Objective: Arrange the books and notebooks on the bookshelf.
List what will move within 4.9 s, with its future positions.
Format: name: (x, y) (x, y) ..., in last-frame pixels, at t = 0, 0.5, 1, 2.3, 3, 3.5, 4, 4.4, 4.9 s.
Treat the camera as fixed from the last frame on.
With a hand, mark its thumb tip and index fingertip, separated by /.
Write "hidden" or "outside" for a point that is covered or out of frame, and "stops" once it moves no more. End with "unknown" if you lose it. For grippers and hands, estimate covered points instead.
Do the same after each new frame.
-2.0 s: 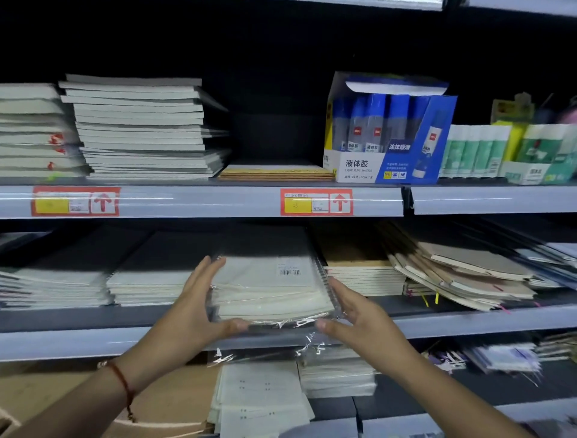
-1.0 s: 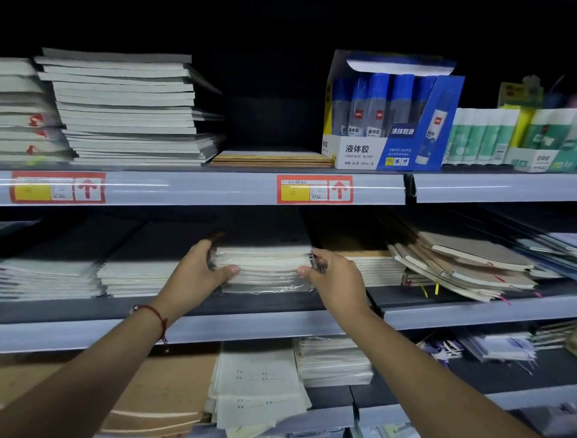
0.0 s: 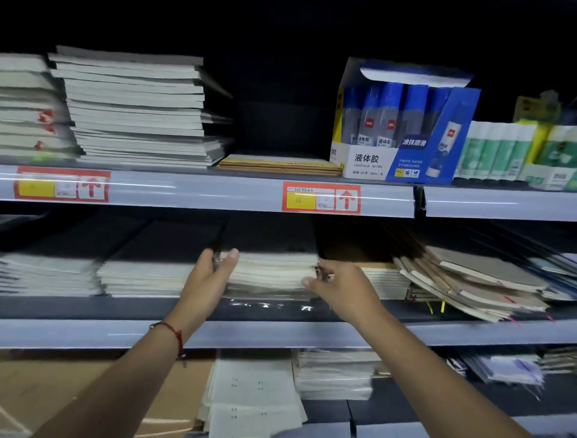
stack of plastic-wrapped white notebooks: (270, 263) (268, 262) (268, 263) (254, 268) stops
stack of kraft notebooks with ribbons: (469, 277) (469, 277) (469, 277) (469, 277) (491, 275) (492, 275) (501, 281) (491, 278) (487, 278)
left hand: (236, 252)/(231, 256) (243, 269)/(224, 243) (245, 281)/(227, 247) (392, 303)/(382, 250) (489, 296)/(428, 256) (486, 295)/(443, 272) (482, 298)/(438, 256) (470, 286)/(436, 259) (477, 308)/(428, 265)
right hand: (304, 274)/(314, 259) (309, 270)/(320, 277) (302, 281)/(316, 260) (490, 318)/(492, 274) (553, 302)/(544, 276) (541, 295)/(529, 272) (533, 307)/(517, 270) (525, 298)/(511, 264) (515, 314)/(516, 261)

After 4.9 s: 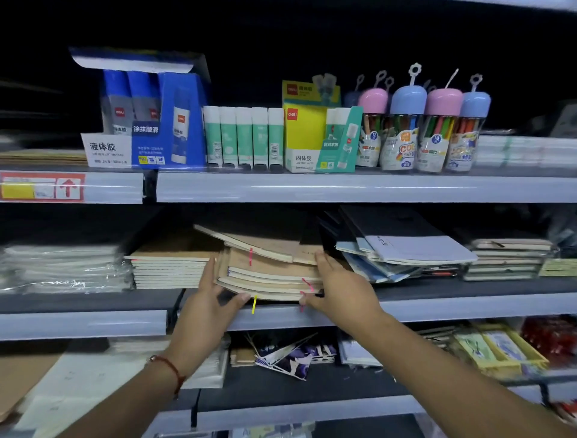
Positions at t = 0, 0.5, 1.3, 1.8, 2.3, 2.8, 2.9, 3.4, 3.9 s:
stack of kraft notebooks with ribbons: (269, 262) (272, 263) (270, 255) (272, 254) (277, 253) (272, 254) stops
left hand: (250, 291)/(216, 251) (236, 288)/(226, 260) (244, 270)/(224, 266) (250, 254)/(216, 232) (245, 251)/(235, 237) (250, 252)/(226, 238) (250, 253)/(226, 238) (249, 268)/(229, 241) (254, 272)/(229, 242)
right hand: (299, 297)/(318, 245) (308, 296)/(311, 243) (308, 269)/(319, 250) (314, 254)/(317, 245) (310, 262)/(330, 219) (315, 252)/(305, 234) (317, 253)/(305, 234) (310, 251)/(304, 234) (304, 277)/(308, 243)

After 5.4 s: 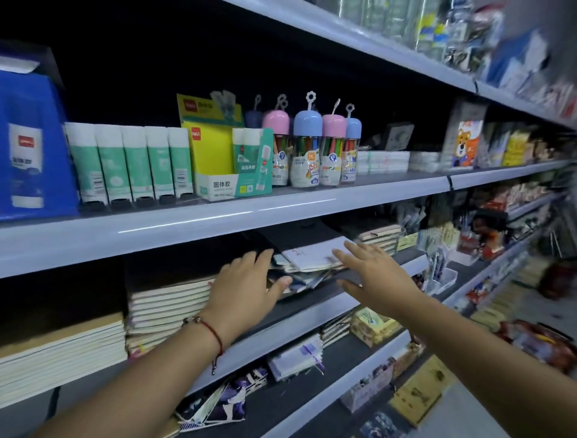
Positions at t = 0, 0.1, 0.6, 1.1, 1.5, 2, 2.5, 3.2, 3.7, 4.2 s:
stack of lavender and blue notebooks: (308, 256) (308, 256) (308, 258) (308, 254) (305, 256) (297, 260) (290, 262) stops
left hand: (289, 276)/(271, 248) (300, 275)/(276, 250) (309, 259)/(280, 271) (323, 269)/(288, 247) (321, 275)/(281, 245) (299, 277)/(271, 249) (278, 286)/(246, 259) (291, 294)/(251, 275) (279, 281)/(244, 267) (289, 275)/(250, 266)
right hand: (337, 277)/(333, 244) (339, 276)/(335, 245) (341, 259)/(332, 235) (344, 249)/(329, 229) (332, 245)/(335, 250) (325, 249)/(326, 237) (319, 249)/(324, 235) (318, 246)/(316, 244) (316, 249)/(313, 245) (316, 251)/(321, 249)

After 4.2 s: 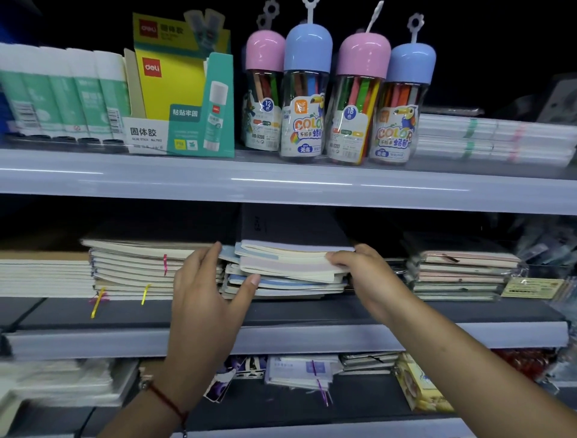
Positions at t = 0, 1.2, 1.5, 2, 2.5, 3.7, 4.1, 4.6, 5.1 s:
left hand: (255, 275)/(221, 247) (251, 286)/(228, 246) (250, 272)/(225, 244) (252, 265)/(239, 249) (241, 248)/(216, 254) (283, 278)/(240, 244) (273, 311)/(246, 262) (279, 327)/(259, 274) (294, 312)/(278, 259)
right hand: (326, 255)/(335, 255) (314, 295)/(324, 254) (308, 283)/(323, 241) (320, 271)/(326, 240) (307, 266)/(321, 257) (311, 252)/(336, 236) (314, 277)/(324, 254) (320, 277)/(330, 251) (309, 268)/(313, 254)

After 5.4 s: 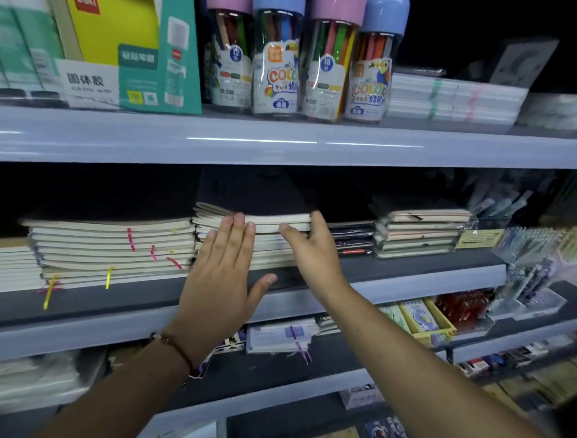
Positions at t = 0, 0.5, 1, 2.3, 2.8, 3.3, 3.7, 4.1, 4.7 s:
stack of small lilac notebooks with ribbons: (281, 336) (281, 336) (281, 336) (292, 346) (297, 341) (286, 339) (285, 336) (280, 333) (282, 337)
left hand: (271, 273)/(246, 225) (276, 275)/(252, 227) (316, 370)/(309, 348) (293, 353)/(279, 327) (295, 344)/(283, 318) (279, 343)/(269, 324) (275, 349)/(266, 306) (264, 341)/(256, 320) (276, 326)/(249, 306)
right hand: (281, 224)/(289, 222) (292, 226)/(299, 232) (382, 350)/(366, 334) (315, 350)/(314, 311) (303, 345)/(307, 305) (299, 339)/(305, 308) (299, 338)/(305, 307) (297, 335)/(304, 308) (293, 332)/(300, 317)

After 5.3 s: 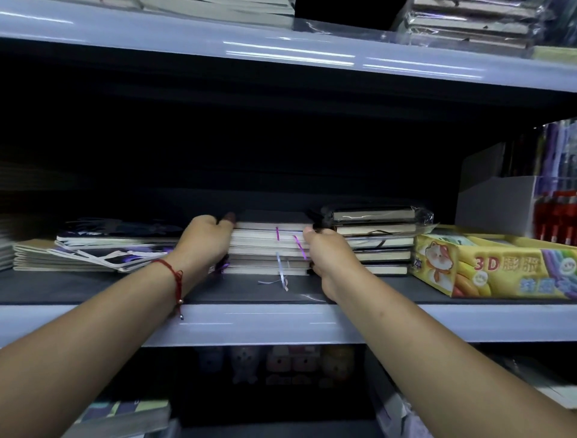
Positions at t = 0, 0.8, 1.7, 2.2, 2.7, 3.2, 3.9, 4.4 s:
stack of small lilac notebooks with ribbons: (269, 245) (269, 246) (273, 245) (270, 247) (244, 241) stops
bunch of purple and black patterned booklets: (110, 256) (110, 256) (110, 256) (110, 256) (148, 257) (125, 255) (126, 241) (156, 221)
left hand: (230, 211)/(224, 237) (246, 261)/(237, 251) (247, 222)/(236, 238) (243, 226)/(238, 242) (123, 282)/(121, 232) (117, 262)/(123, 238) (93, 264)/(79, 219) (120, 232)/(105, 196)
right hand: (306, 226)/(302, 233) (299, 265)/(298, 247) (301, 253)/(312, 228) (300, 257)/(309, 224) (225, 252)/(216, 216) (118, 276)/(112, 256) (152, 252)/(128, 240) (176, 233)/(175, 232)

